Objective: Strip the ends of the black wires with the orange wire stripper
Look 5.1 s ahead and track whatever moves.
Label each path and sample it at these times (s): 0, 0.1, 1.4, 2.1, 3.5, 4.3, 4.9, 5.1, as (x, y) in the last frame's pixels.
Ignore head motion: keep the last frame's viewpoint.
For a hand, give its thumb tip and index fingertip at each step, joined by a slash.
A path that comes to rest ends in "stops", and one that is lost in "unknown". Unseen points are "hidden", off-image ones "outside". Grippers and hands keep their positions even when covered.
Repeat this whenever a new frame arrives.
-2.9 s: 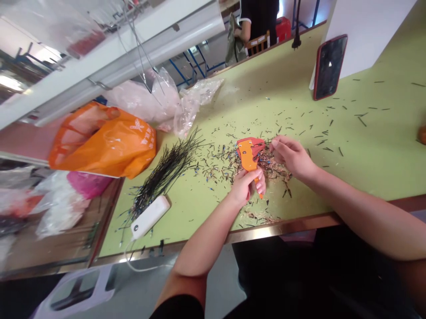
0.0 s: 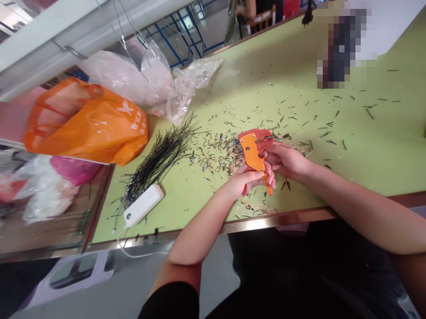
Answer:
orange wire stripper: (254, 154) (253, 154) (245, 147) (247, 148) (252, 150) (250, 150) (228, 143) (244, 150)
short black wire: (265, 150) (264, 149) (266, 137) (276, 127) (270, 134) (268, 138) (284, 122) (267, 134)
left hand: (264, 173)/(267, 175) (265, 171)/(266, 176) (255, 159)/(256, 165) (254, 159)/(265, 150) (260, 161)/(261, 161) (263, 156)/(255, 170) (230, 146)/(235, 149) (247, 162)/(257, 163)
right hand: (261, 146)/(267, 156) (261, 147)/(268, 156) (264, 135)/(269, 148) (280, 123)/(275, 135) (270, 129)/(272, 147) (268, 129)/(272, 146) (286, 118)/(285, 134) (274, 131)/(275, 145)

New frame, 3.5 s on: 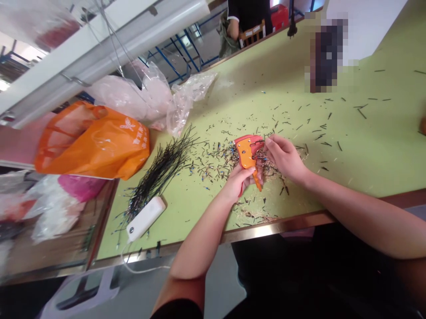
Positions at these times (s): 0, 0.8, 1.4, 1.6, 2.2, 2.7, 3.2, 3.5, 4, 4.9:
orange wire stripper: (248, 157) (246, 157) (224, 152) (240, 158) (248, 163) (245, 161) (245, 159) (240, 153) (251, 160) (247, 158)
short black wire: (264, 141) (262, 144) (275, 129) (261, 141) (259, 154) (257, 154) (256, 153) (262, 139) (265, 142) (261, 144)
left hand: (256, 168)/(258, 167) (259, 163)/(253, 177) (226, 154)/(232, 157) (243, 169)/(253, 170) (249, 177)/(261, 180) (258, 171)/(256, 181) (255, 168)/(254, 179) (248, 167)/(253, 166) (257, 174)/(264, 172) (255, 173)/(257, 174)
right hand: (263, 136)/(267, 153) (261, 136)/(267, 152) (276, 125)/(278, 139) (266, 138)/(269, 151) (254, 157)/(254, 164) (253, 157)/(252, 163) (253, 153)/(255, 160) (263, 137)/(263, 146) (269, 140)/(271, 146) (263, 143)/(270, 153)

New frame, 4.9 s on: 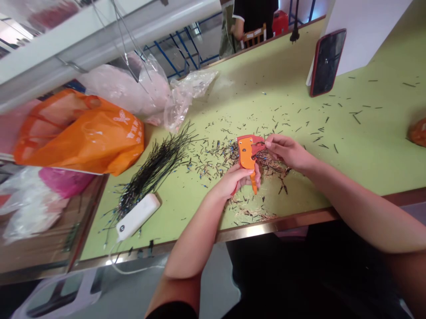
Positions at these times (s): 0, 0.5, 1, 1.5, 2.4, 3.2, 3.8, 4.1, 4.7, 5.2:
short black wire: (262, 144) (263, 145) (267, 138) (255, 154) (257, 158) (254, 155) (262, 138) (264, 144) stops
left hand: (255, 171)/(257, 173) (261, 171)/(255, 176) (245, 164)/(241, 172) (248, 177)/(258, 177) (254, 174)/(257, 183) (261, 170)/(250, 183) (250, 168)/(254, 174) (255, 172)/(258, 176) (258, 171)/(260, 173) (257, 171)/(259, 173)
right hand: (264, 143)/(270, 152) (264, 141)/(271, 152) (271, 131)/(277, 142) (260, 151)/(260, 161) (255, 156)/(258, 166) (253, 155)/(254, 164) (269, 137)/(266, 143) (269, 140)/(271, 141) (267, 141)/(267, 146) (267, 144)/(271, 143)

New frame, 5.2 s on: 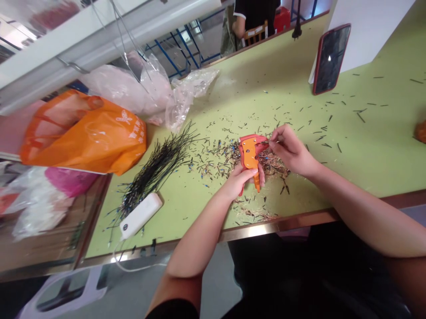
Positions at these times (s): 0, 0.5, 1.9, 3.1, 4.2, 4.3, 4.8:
orange wire stripper: (251, 157) (253, 159) (250, 159) (242, 157) (239, 156) (239, 155) (242, 158)
short black wire: (266, 142) (268, 145) (268, 143) (275, 138) (253, 151) (251, 155) (254, 155)
left hand: (259, 171)/(261, 173) (259, 174)/(261, 177) (259, 169)/(258, 180) (244, 164)/(242, 176) (243, 166)/(253, 174) (242, 166)/(253, 173) (245, 168)/(255, 173)
right hand: (269, 144)/(274, 142) (271, 145)/(276, 143) (269, 145)/(276, 142) (281, 135)/(294, 136) (262, 152)/(254, 153) (261, 155)/(253, 158) (258, 161)/(257, 165)

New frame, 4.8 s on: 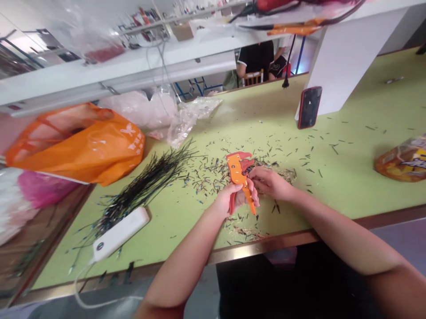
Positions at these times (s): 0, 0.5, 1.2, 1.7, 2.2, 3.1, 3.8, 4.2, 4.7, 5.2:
orange wire stripper: (239, 176) (240, 176) (241, 176) (244, 178) (243, 177) (243, 177) (244, 176) (241, 169) (247, 180) (248, 180)
short black wire: (248, 175) (248, 174) (249, 175) (251, 175) (251, 174) (253, 174) (254, 173) (252, 165) (261, 160) (264, 158)
left hand: (241, 185)/(249, 191) (240, 183)/(248, 188) (242, 185)/(250, 190) (245, 190)/(253, 196) (248, 186)/(251, 195) (254, 188)/(249, 198) (257, 185)/(246, 198) (243, 180)/(241, 181) (232, 178)/(240, 169) (239, 181)/(244, 170)
right hand: (252, 180)/(250, 184) (252, 175)/(250, 176) (251, 175)/(250, 177) (254, 174)/(253, 178) (254, 176)/(249, 177) (255, 175)/(251, 178) (254, 174)/(250, 177) (258, 166)/(255, 167) (268, 161)/(266, 163) (268, 159)/(267, 160)

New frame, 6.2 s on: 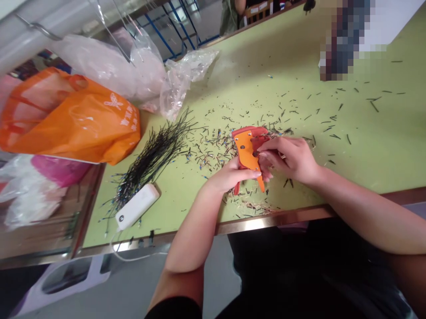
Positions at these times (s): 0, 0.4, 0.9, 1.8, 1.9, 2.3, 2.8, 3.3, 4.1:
short black wire: (257, 151) (256, 152) (256, 152) (256, 151) (258, 148) (258, 147) (257, 148) (257, 153) (264, 137)
left hand: (263, 175)/(264, 175) (261, 174)/(263, 174) (260, 173)/(263, 172) (259, 172)/(262, 168) (259, 171)/(262, 168) (258, 172)/(261, 170) (258, 173)/(262, 169) (260, 173)/(263, 171) (256, 167)/(264, 161)
right hand: (264, 149)/(260, 154) (262, 151)/(260, 157) (263, 152)/(261, 155) (263, 152)/(263, 158) (264, 150)/(265, 155) (264, 149)/(265, 155) (264, 150)/(263, 153) (263, 153)/(262, 157) (268, 140)/(268, 143)

